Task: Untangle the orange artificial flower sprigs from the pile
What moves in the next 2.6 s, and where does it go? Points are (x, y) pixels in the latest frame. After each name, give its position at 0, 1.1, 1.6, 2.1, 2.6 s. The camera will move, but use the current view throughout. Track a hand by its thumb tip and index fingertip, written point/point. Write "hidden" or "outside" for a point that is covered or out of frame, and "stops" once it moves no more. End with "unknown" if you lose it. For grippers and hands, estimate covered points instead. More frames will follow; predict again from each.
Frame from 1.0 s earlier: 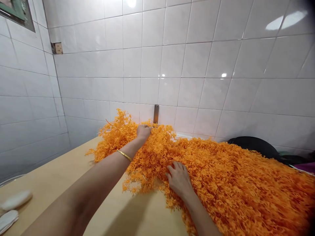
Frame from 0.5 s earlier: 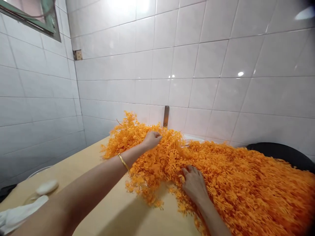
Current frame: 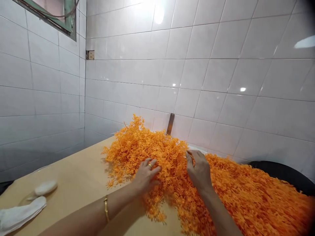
tangled bunch of orange flower sprigs: (155, 161) (149, 155) stops
orange artificial flower sprig: (184, 180) (170, 167) (169, 172) (172, 171) (168, 170)
right hand: (186, 156)/(184, 154) (175, 142)/(172, 145) (163, 146)/(165, 147) (173, 144)/(175, 137) (170, 141)/(169, 138)

